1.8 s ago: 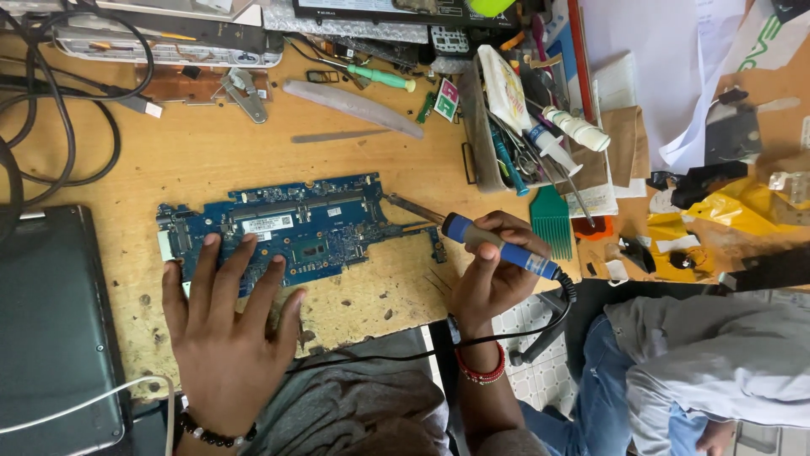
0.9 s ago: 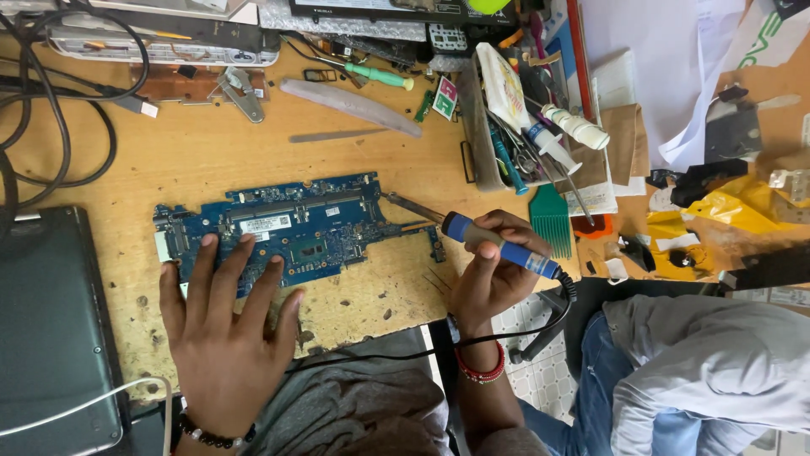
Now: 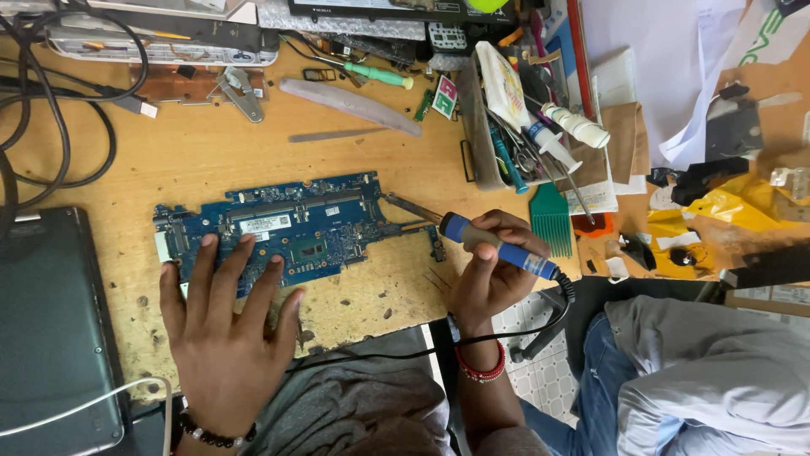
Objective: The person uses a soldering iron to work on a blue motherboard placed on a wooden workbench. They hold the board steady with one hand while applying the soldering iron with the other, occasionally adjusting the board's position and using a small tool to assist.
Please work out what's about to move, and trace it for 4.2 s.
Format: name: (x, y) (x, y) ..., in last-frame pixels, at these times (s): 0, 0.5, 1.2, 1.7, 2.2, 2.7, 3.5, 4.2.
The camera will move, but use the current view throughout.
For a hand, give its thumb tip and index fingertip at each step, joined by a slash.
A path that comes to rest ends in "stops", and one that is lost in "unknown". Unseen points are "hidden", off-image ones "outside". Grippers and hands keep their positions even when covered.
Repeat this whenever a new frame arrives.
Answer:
blue soldering iron: (476, 237) (481, 239) (421, 214) (418, 212) (414, 212) stops
right hand: (487, 250)/(503, 241) (494, 254)/(510, 242) (435, 215)/(443, 206) (431, 214)/(440, 205) (426, 214)/(436, 205) (424, 214)/(436, 208) stops

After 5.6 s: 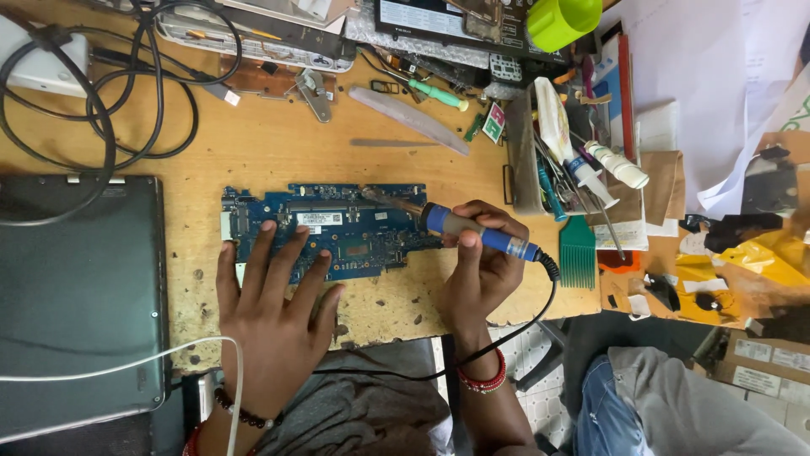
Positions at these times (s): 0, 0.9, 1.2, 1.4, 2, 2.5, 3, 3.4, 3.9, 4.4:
blue soldering iron: (461, 227) (458, 227) (456, 225) (457, 229) (455, 226) (456, 228) (460, 229) (459, 228) (479, 161) (472, 172)
right hand: (472, 232)/(482, 224) (467, 232)/(480, 226) (466, 232)/(478, 225) (466, 235)/(478, 227) (466, 234)/(478, 226) (467, 236)/(479, 228) (471, 233)/(482, 228) (473, 232)/(481, 227) (502, 154)/(502, 151) (492, 166)/(491, 161)

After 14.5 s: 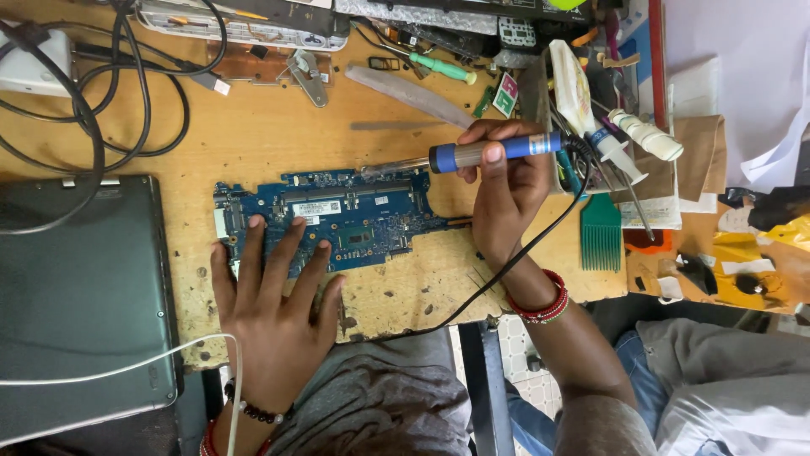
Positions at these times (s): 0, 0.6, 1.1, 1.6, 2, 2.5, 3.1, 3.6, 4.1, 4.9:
blue soldering iron: (468, 155) (468, 155) (469, 155) (464, 156) (462, 156) (463, 157) (460, 166) (457, 172) (453, 182) (461, 171)
right hand: (493, 145)/(495, 139) (493, 145)/(494, 141) (495, 147)/(496, 141) (488, 146)/(491, 140) (485, 148)/(488, 141) (486, 149)/(489, 142) (476, 159)/(486, 152) (475, 167)/(485, 159) (469, 181)/(481, 173) (485, 166)/(492, 157)

